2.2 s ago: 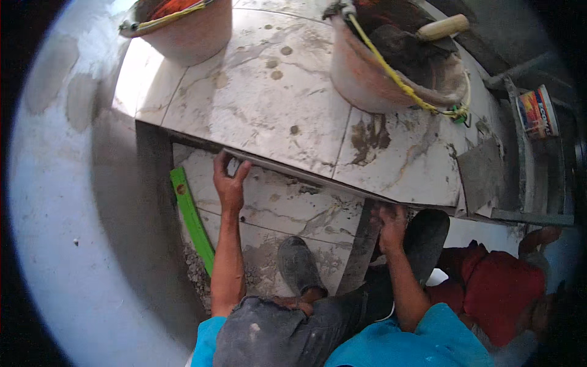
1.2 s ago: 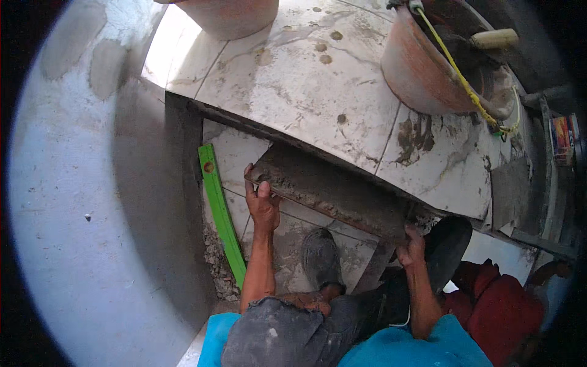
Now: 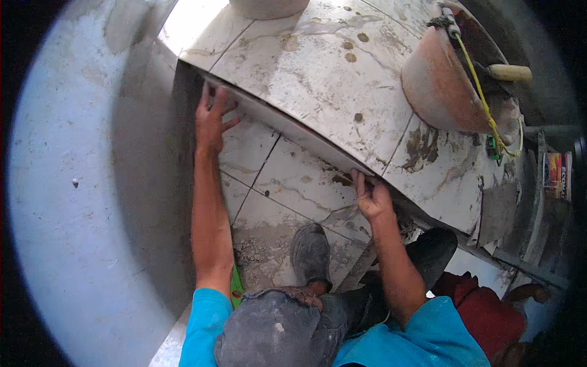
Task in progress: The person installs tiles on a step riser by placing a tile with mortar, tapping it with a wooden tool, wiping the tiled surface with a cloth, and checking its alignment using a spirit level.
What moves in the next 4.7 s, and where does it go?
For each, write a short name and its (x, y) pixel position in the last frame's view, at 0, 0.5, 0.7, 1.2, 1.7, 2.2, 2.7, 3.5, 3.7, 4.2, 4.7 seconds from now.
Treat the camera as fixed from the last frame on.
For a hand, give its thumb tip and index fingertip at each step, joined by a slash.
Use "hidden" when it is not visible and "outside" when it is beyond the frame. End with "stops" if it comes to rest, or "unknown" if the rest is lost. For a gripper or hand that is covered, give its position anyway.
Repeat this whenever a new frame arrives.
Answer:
left hand: (221, 91)/(215, 89) (313, 148)/(260, 114) (325, 152)/(267, 117) (326, 151)/(269, 118) unknown
right hand: (368, 173)/(360, 168) (368, 180)/(360, 174) (365, 180)/(363, 175) (364, 177)/(362, 176) (359, 178)/(360, 184) (345, 201)/(348, 194) (260, 195)/(262, 189) (267, 157)/(275, 153) (254, 160)/(261, 156) (263, 155)/(267, 150) (366, 188)/(372, 186)

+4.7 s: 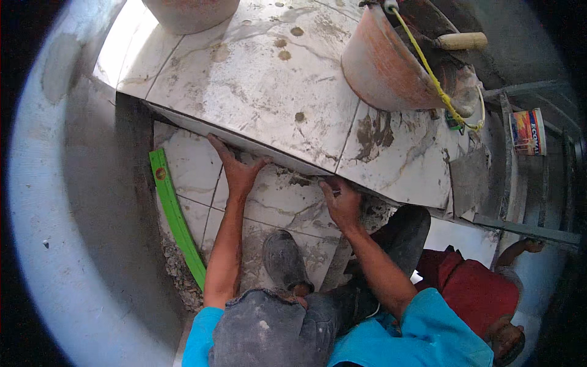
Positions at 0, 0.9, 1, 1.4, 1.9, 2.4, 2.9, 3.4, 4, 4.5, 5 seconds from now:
left hand: (272, 158)/(211, 135) (270, 153)/(207, 136) (272, 151)/(206, 138) (273, 150)/(248, 137) (277, 150)/(243, 131) (264, 145)/(242, 134) (279, 154)/(234, 139) (279, 158)/(236, 142) (280, 157)/(244, 140) (276, 150)/(252, 137) (287, 155)/(258, 136)
right hand: (325, 185)/(331, 181) (259, 226)/(267, 225) (214, 212)/(224, 203) (210, 197)/(209, 187) (186, 168)/(192, 162) (202, 169)/(207, 165) (215, 223)/(214, 213) (228, 193)/(235, 188) (226, 184)/(219, 169) (204, 160)/(210, 155) (188, 166)/(198, 164)

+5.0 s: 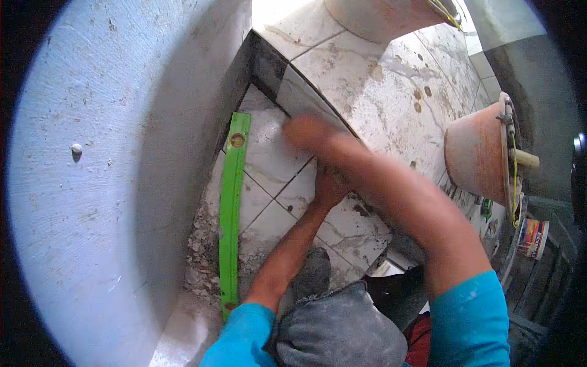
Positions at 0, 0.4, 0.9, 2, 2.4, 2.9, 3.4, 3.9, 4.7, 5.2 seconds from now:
left hand: (359, 182)/(341, 153) (359, 178)/(337, 149) (352, 173)/(337, 151) (360, 183)/(320, 142) (355, 166)/(332, 143) (359, 177)/(333, 147) (361, 170)/(333, 139) (364, 185)/(346, 155) (359, 182)/(318, 140) (334, 162)/(302, 118)
right hand: (275, 148)/(282, 152) (279, 134)/(282, 134) (282, 145)/(287, 147) (281, 234)/(279, 222) (269, 136)/(274, 133) (262, 150)/(268, 150) (252, 143)/(256, 141) (247, 140)/(252, 136) (258, 220)/(261, 213) (307, 234)/(310, 226)

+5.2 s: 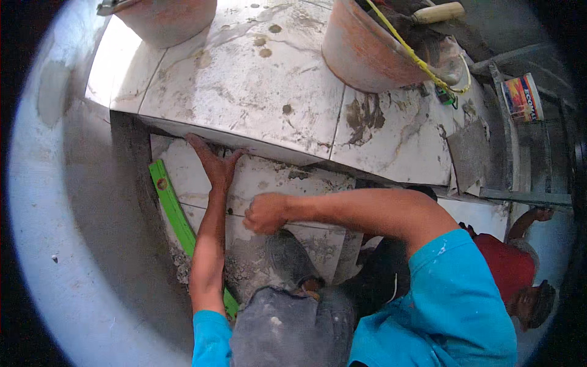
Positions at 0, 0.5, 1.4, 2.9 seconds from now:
left hand: (245, 150)/(195, 134) (231, 150)/(187, 137) (174, 114)/(157, 115) (144, 129)/(153, 118)
right hand: (258, 225)/(257, 216) (257, 214)/(257, 208) (306, 171)/(311, 163) (367, 210)/(368, 210)

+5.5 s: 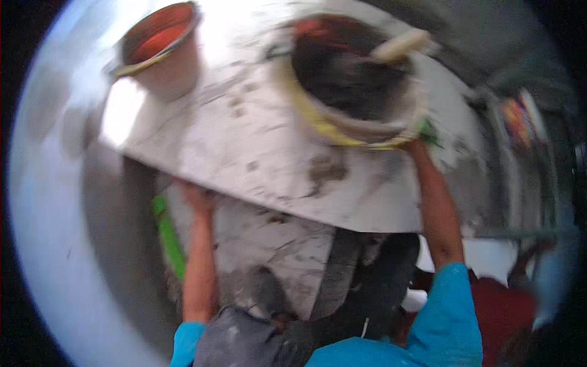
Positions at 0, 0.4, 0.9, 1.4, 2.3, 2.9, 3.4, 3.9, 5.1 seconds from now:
wooden-handled hammer: hidden hidden (305, 242) (150, 221) (145, 217) (305, 253) (332, 248) (325, 235) (233, 243)
left hand: (217, 179)/(191, 164) (216, 182)/(207, 180) (207, 173)/(215, 177) (219, 174)/(219, 168) (199, 194)/(201, 178) (245, 192)/(212, 184) (266, 205)/(216, 190) (258, 201)/(212, 187) (195, 178)/(203, 178)
right hand: (389, 125)/(390, 117) (397, 163)/(392, 142) (382, 313)/(358, 297) (171, 228)/(154, 229) (162, 236)/(156, 227) (352, 278)/(356, 256) (365, 260)/(359, 257) (358, 244)/(352, 243) (236, 279)/(239, 274)

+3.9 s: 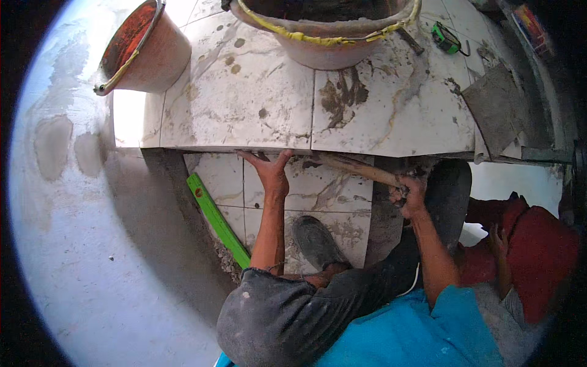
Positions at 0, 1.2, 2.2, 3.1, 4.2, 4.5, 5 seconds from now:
wooden-handled hammer: (365, 171) (269, 199) (264, 195) (251, 203) (183, 195) (186, 198) (195, 193)
left hand: (285, 149)/(238, 149) (218, 146)/(228, 144) (221, 147)/(229, 143) (226, 149)/(234, 148) (245, 139)/(226, 143) stops
right hand: (402, 175)/(395, 175) (280, 235)/(282, 229) (267, 241)/(268, 234) (258, 248)/(257, 238) (194, 232)/(189, 222) (194, 238)/(190, 229) (209, 229)/(203, 219)

